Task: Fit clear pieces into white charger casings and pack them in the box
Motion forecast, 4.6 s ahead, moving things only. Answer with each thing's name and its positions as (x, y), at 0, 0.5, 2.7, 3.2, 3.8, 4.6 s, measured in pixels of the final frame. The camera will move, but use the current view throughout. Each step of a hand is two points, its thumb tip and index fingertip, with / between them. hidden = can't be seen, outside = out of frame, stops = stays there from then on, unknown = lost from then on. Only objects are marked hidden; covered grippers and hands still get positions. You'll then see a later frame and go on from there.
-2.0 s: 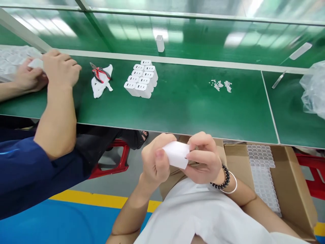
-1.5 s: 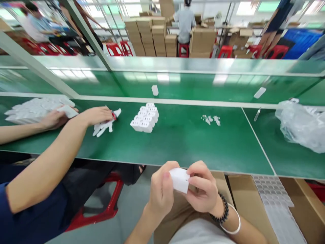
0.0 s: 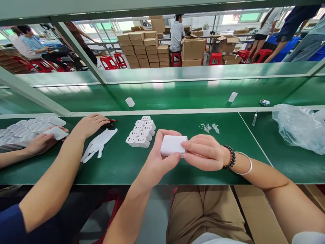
white charger casing: (174, 145) (172, 147) (160, 151) (186, 134) (185, 136) (176, 122)
left hand: (181, 151)/(175, 140) (180, 152)/(173, 142) (165, 152)/(158, 144) (189, 137)/(184, 132) (188, 134)/(184, 136) (183, 124)/(174, 126)
right hand: (183, 158)/(186, 164) (183, 161)/(182, 163) (217, 166)/(216, 164) (219, 123)/(217, 123) (219, 123)/(219, 126) (177, 116)/(178, 119)

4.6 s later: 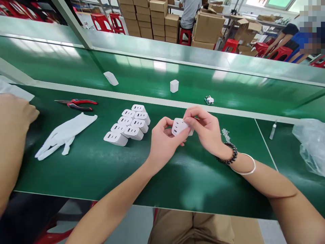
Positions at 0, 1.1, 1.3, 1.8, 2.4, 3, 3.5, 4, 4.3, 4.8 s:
white charger casing: (182, 127) (184, 137) (188, 133) (181, 136) (179, 134) (177, 134) (177, 135) (177, 138) (179, 138) (181, 142)
left hand: (192, 131)/(177, 130) (191, 137)/(183, 135) (190, 134)/(188, 128) (188, 134)/(183, 129) (186, 131)/(183, 128) (185, 134)/(181, 130) (184, 137)/(180, 134) (184, 141)/(181, 138) (184, 141)/(181, 138) (186, 144)/(184, 140)
right hand: (186, 119)/(186, 123) (183, 130)/(181, 127) (186, 123)/(184, 123) (185, 129)/(190, 134) (183, 130)/(191, 132) (183, 133)/(187, 134) (188, 135)/(188, 138) (191, 137)/(189, 141) stops

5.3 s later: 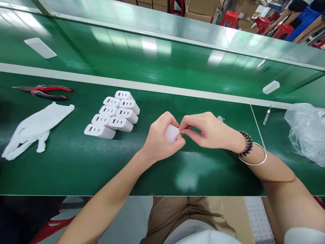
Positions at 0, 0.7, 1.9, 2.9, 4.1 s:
white charger casing: (172, 134) (174, 143) (173, 128) hidden (170, 165)
left hand: (179, 135)/(176, 132) (181, 145)/(184, 138) (175, 119)/(170, 120) (179, 147)/(173, 135) (180, 135)/(173, 132)
right hand: (186, 130)/(186, 136) (190, 138)/(192, 146) (174, 124)/(175, 120) (169, 159)/(168, 142) (179, 137)/(172, 137)

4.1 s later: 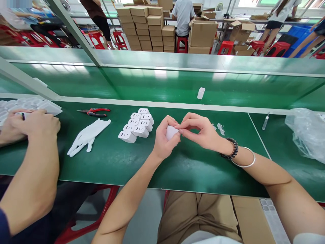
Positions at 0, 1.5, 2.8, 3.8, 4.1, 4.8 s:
white charger casing: (172, 133) (243, 96) (221, 93) stops
white charger casing: (144, 112) (144, 112) (143, 111) (182, 123) stops
left hand: (182, 132)/(177, 131) (187, 129)/(188, 130) (187, 131)/(189, 131) (181, 121)/(183, 119) (180, 120)/(181, 119) (186, 125)/(183, 120)
right hand: (181, 132)/(176, 132) (235, 94)/(238, 95) (154, 112)/(139, 112) (224, 124)/(223, 123) (224, 124)/(224, 126) (193, 121)/(191, 110)

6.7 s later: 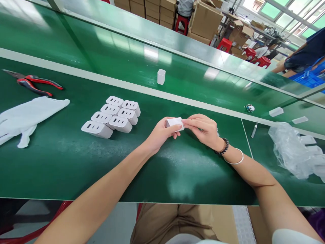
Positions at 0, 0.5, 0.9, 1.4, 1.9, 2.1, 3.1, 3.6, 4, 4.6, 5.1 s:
white charger casing: (175, 124) (175, 124) (176, 125) (177, 126) (175, 120) (174, 120) (176, 127) (176, 125) (181, 127) (143, 72) (126, 63)
left hand: (185, 126)/(180, 122) (184, 125)/(179, 123) (183, 124)/(182, 124) (184, 126)/(184, 126) (181, 122)/(178, 109) (182, 125)/(179, 114) (186, 137)/(180, 121) (183, 132)/(176, 122) (181, 131)/(173, 123) (172, 124)/(171, 120) (167, 119)/(166, 121)
right hand: (188, 126)/(180, 124) (187, 125)/(180, 122) (187, 123)/(183, 116) (185, 124)/(181, 115) (189, 121)/(190, 123) (186, 126)/(186, 133) (186, 135)/(192, 142) (182, 132)/(187, 139) (177, 133)/(173, 121) (143, 80)/(145, 69) (139, 108)/(124, 104)

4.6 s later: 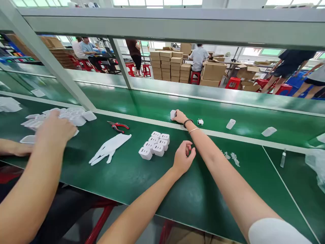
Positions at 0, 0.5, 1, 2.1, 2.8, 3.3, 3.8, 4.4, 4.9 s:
white charger casing: (165, 138) (166, 137) (200, 148) (200, 150) (197, 147) (195, 145) (196, 147) stops
left hand: (194, 149)/(193, 146) (190, 145)/(189, 147) (207, 155)/(202, 143) (209, 156)/(201, 147) unknown
right hand: (173, 119)/(174, 112) (171, 138)/(162, 135) (226, 149)/(223, 140) (239, 153)/(239, 155) (235, 153)/(237, 155) (223, 145)/(223, 149) (202, 143)/(202, 146) (202, 144)/(203, 145) (203, 146)/(203, 145)

